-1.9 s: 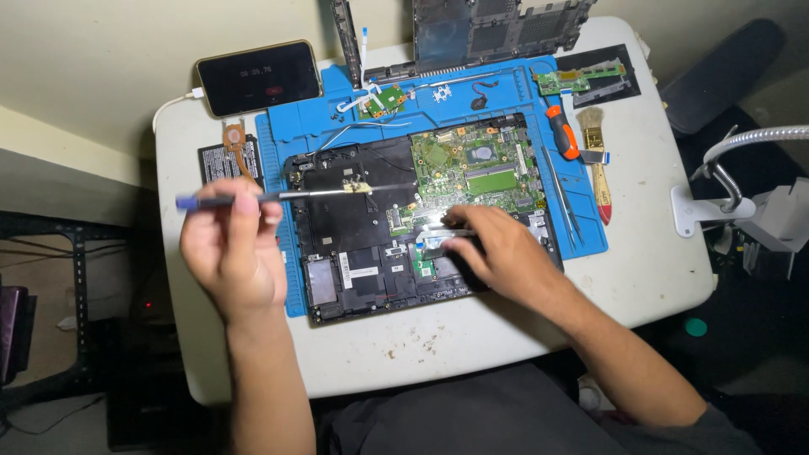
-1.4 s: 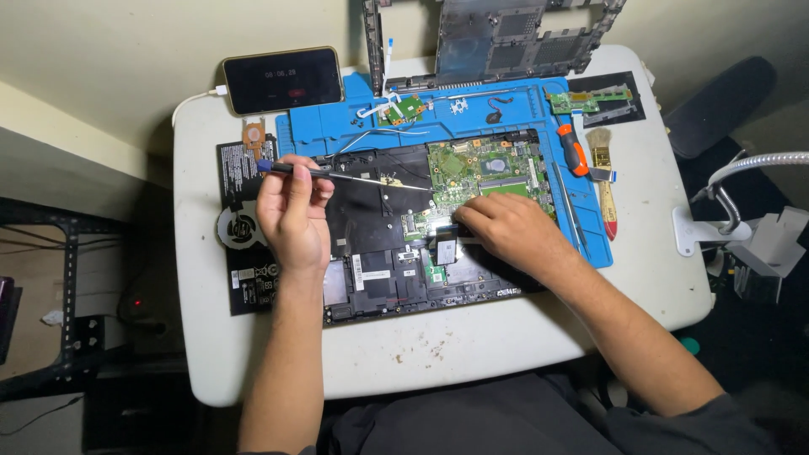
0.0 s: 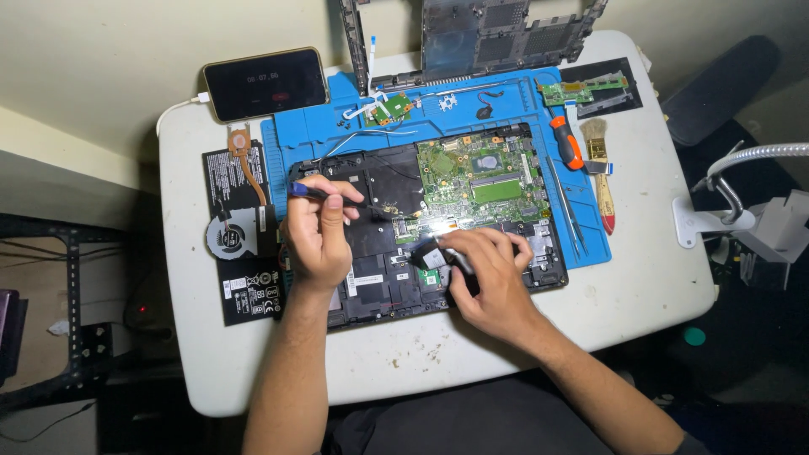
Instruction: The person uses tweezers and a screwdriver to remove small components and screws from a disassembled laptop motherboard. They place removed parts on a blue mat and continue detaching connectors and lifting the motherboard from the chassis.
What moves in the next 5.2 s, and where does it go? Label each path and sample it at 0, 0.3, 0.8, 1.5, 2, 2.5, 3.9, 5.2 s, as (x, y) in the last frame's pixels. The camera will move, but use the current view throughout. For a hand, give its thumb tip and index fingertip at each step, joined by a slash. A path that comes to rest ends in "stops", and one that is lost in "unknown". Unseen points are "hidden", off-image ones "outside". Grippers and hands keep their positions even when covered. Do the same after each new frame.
precision screwdriver with blue cap: (356, 205) (358, 204) (364, 201) (419, 185) (419, 184) (418, 185) (416, 188) (403, 201)
left hand: (331, 192)/(337, 195) (335, 192)/(341, 194) (349, 192)/(359, 193) (432, 183)/(412, 181) (430, 180)/(440, 141) (428, 184)/(427, 149) (428, 194)/(428, 160) (417, 194)/(360, 139)
right hand: (454, 271)/(440, 245) (466, 279)/(450, 275) (466, 280)/(451, 280) (463, 285)/(451, 285) (458, 284)/(446, 281) (459, 283)/(444, 278) (458, 269)/(454, 265) (460, 252)/(451, 256)

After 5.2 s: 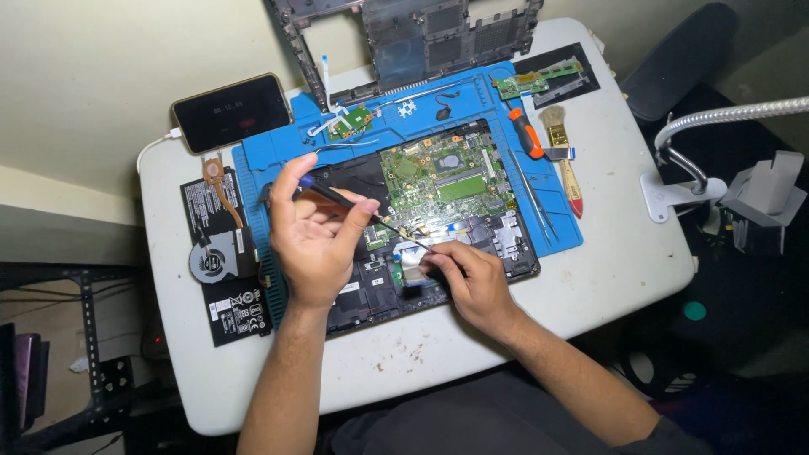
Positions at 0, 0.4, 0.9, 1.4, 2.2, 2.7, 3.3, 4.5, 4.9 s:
precision screwdriver with blue cap: (359, 211) (442, 160) (491, 144) (496, 149) hidden hidden hidden hidden hidden
left hand: (372, 202)/(308, 156) (450, 157)/(415, 109) (494, 157)/(486, 111) (497, 160)/(493, 116) (526, 159)/(558, 122) (541, 162)/(547, 107) (526, 165)/(542, 124) (532, 163)/(555, 121) (536, 165)/(541, 107)
right hand: (431, 253)/(424, 258) (424, 264)/(421, 267) (421, 266)/(421, 266) (420, 266)/(420, 266) (419, 265)/(427, 270) (427, 266)/(427, 272) (432, 271)/(435, 276) (423, 270)/(435, 282) (422, 270)/(427, 276)

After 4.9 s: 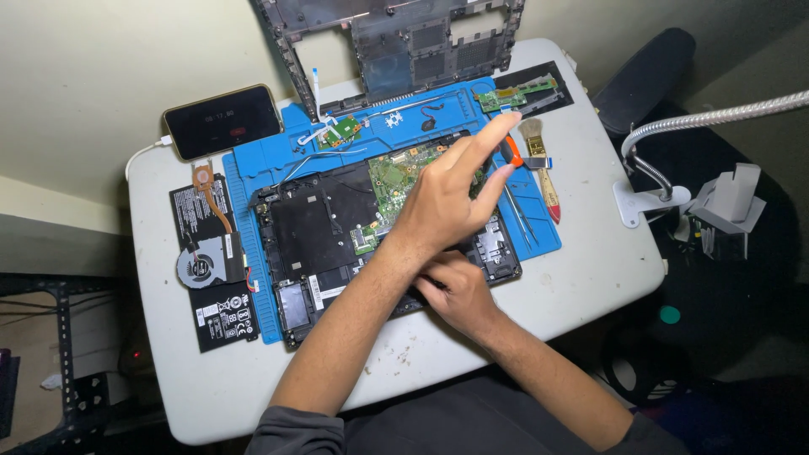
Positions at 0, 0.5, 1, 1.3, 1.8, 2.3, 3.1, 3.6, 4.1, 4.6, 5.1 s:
precision screwdriver with blue cap: hidden (397, 167) (349, 230) (349, 232) (334, 233) (182, 284) (243, 292) (249, 286) stops
green laptop motherboard: (402, 185) (402, 185) (402, 185) (402, 185) (402, 185) (402, 185) (402, 185) (402, 185) (419, 201) (417, 203) (394, 214)
left hand: (518, 167)/(521, 112) (393, 150)/(348, 114) (329, 217)/(272, 193) (321, 218)/(272, 197) (306, 224)/(263, 209) (203, 326)/(199, 313) (245, 318)/(240, 312) (340, 278)/(323, 248) (366, 263)/(367, 233) (365, 261)/(364, 233) (358, 271)/(347, 250)
right hand: (411, 271)/(416, 277) (425, 261)/(426, 257) (433, 252)/(432, 248) (434, 244)/(430, 244) (400, 257)/(403, 244) (464, 241)/(469, 230) (449, 244)/(453, 234) (460, 230)/(460, 213) (477, 250)/(473, 239) (489, 236)/(489, 221) (510, 236)/(514, 223)

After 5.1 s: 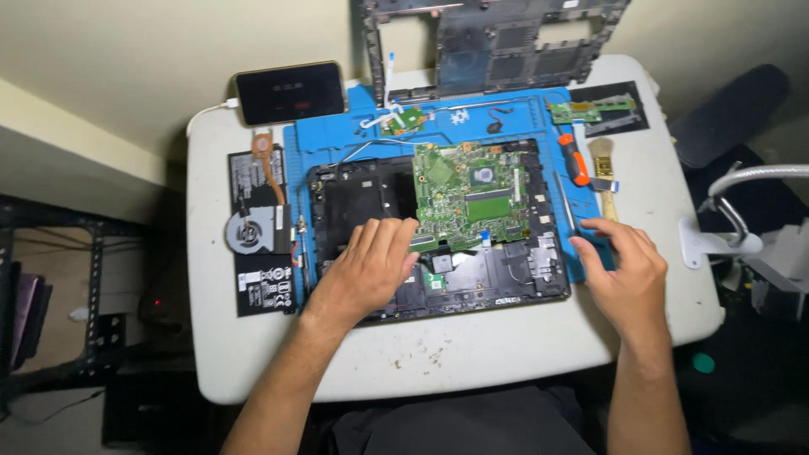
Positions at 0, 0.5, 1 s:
green laptop motherboard: (470, 196) (331, 112) (241, 214)
left hand: (417, 249)/(411, 226) (310, 229)/(280, 201) (268, 286)/(244, 279)
right hand: (577, 240)/(584, 227) (540, 241)/(547, 220) (535, 252)/(545, 232)

